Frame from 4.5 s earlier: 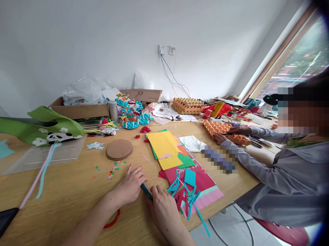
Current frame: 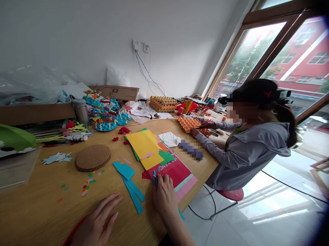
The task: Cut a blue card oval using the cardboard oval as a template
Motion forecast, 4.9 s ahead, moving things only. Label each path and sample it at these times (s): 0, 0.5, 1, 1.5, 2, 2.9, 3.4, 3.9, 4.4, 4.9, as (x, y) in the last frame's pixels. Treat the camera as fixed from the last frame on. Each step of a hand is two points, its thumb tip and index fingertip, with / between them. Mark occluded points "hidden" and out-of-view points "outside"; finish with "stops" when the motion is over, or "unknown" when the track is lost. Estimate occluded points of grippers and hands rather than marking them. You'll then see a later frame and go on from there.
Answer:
bunch of blue and red card scraps: (155, 179) (154, 179) (156, 179) (136, 160) (125, 156) stops
thin red and blue card offcuts: hidden hidden (155, 207) (155, 207) (155, 207) (155, 207) (155, 207) (154, 191) (139, 172) (123, 162)
left hand: (115, 214)/(123, 198) (115, 213)/(124, 196) (113, 211)/(124, 199) (112, 209)/(121, 199) stops
right hand: (158, 186)/(157, 178) (161, 188)/(156, 181) (162, 184)/(155, 176) (139, 163)/(134, 162) (121, 149)/(124, 152) (128, 156)/(129, 157) (157, 191)/(164, 183) (163, 192)/(161, 193) (143, 163)/(143, 166) (135, 162)/(134, 163)

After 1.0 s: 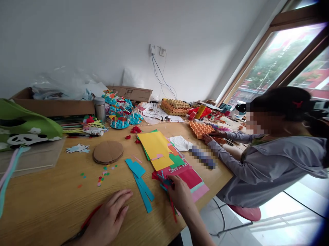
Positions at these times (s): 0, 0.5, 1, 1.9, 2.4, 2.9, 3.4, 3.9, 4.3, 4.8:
bunch of blue and red card scraps: (164, 180) (147, 159) (135, 154) stops
thin red and blue card offcuts: (173, 210) (173, 210) (173, 210) (173, 210) (173, 210) (168, 191) (155, 170) (140, 159) hidden hidden
thin green card strip: hidden (173, 207) (173, 207) (173, 207) (173, 207) (173, 207) (173, 207) (173, 207) (172, 204) (162, 211)
right hand: (172, 186)/(165, 177) (150, 162)/(145, 161) (133, 147)/(135, 150) (140, 155)/(140, 155) (166, 193)/(173, 186) (172, 195)/(170, 195) (154, 163)/(154, 166) (146, 161)/(145, 162) (172, 217)/(166, 208) outside/(168, 212)

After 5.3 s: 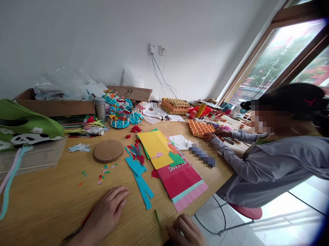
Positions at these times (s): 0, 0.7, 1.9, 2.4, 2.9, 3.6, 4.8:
thin green card strip: (158, 183) (154, 156) hidden hidden hidden hidden hidden
left hand: (124, 200)/(132, 194) (125, 200)/(132, 192) (175, 192)/(177, 189) (168, 172)/(173, 169) (169, 183)/(174, 187) (172, 193)/(176, 187) (172, 191)/(181, 176)

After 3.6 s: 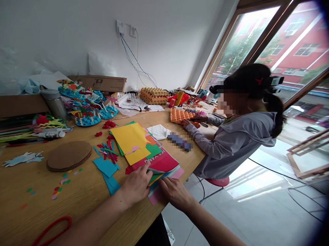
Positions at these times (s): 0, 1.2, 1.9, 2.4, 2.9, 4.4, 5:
large blue card sheet: (154, 187) (154, 187) (153, 176) (153, 177) (155, 174) (156, 177) (155, 181)
left hand: (146, 187)/(151, 179) (146, 185)/(155, 167) (146, 168)/(146, 173) (147, 166)/(143, 173) (146, 163)/(143, 169) (144, 168)/(144, 173) (146, 168)/(146, 170)
right hand: (161, 185)/(161, 190) (164, 183)/(156, 175) (159, 181)/(154, 177) (158, 174)/(157, 178) (158, 168)/(157, 174) (166, 163)/(160, 168) (154, 172)/(155, 171)

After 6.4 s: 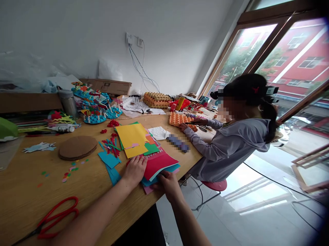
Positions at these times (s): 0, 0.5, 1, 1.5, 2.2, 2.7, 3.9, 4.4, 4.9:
stack of coloured card: (143, 149) (143, 149) (143, 149) (143, 149) (143, 149) (143, 149) (135, 140) (134, 137) (131, 131)
large blue card sheet: (157, 177) (164, 179) (160, 163) (152, 131) (66, 159) (54, 165) (66, 156) stops
left hand: (143, 165)/(148, 159) (139, 164)/(146, 156) (141, 167)/(146, 158) (141, 189)/(143, 159) (54, 157)/(57, 155) (76, 150)/(54, 135) (148, 173)/(142, 158) (142, 159)/(139, 151) (133, 151)/(132, 144)
right hand: (155, 174)/(152, 171) (162, 185)/(162, 180) unknown

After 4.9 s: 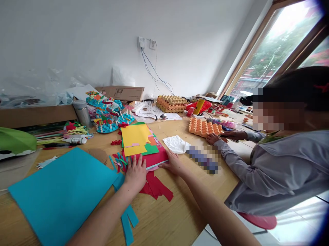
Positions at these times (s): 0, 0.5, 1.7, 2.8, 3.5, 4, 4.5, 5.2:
stack of coloured card: (143, 146) (143, 146) (147, 144) (156, 146) (163, 149) (157, 147) (151, 137) (144, 137)
left hand: (146, 170)/(145, 160) (136, 150)/(131, 144) (136, 138)/(136, 139) (139, 135)/(143, 135) (151, 144)/(151, 139) (141, 138)/(143, 139) (140, 131)/(140, 132) (115, 144)/(114, 135)
right hand: (159, 166)/(163, 149) (159, 157)/(162, 148) (155, 141)/(157, 143) (165, 161)/(167, 158) (172, 165)/(170, 161) (164, 158)/(165, 157) (153, 149)/(156, 146) (148, 145)/(146, 151)

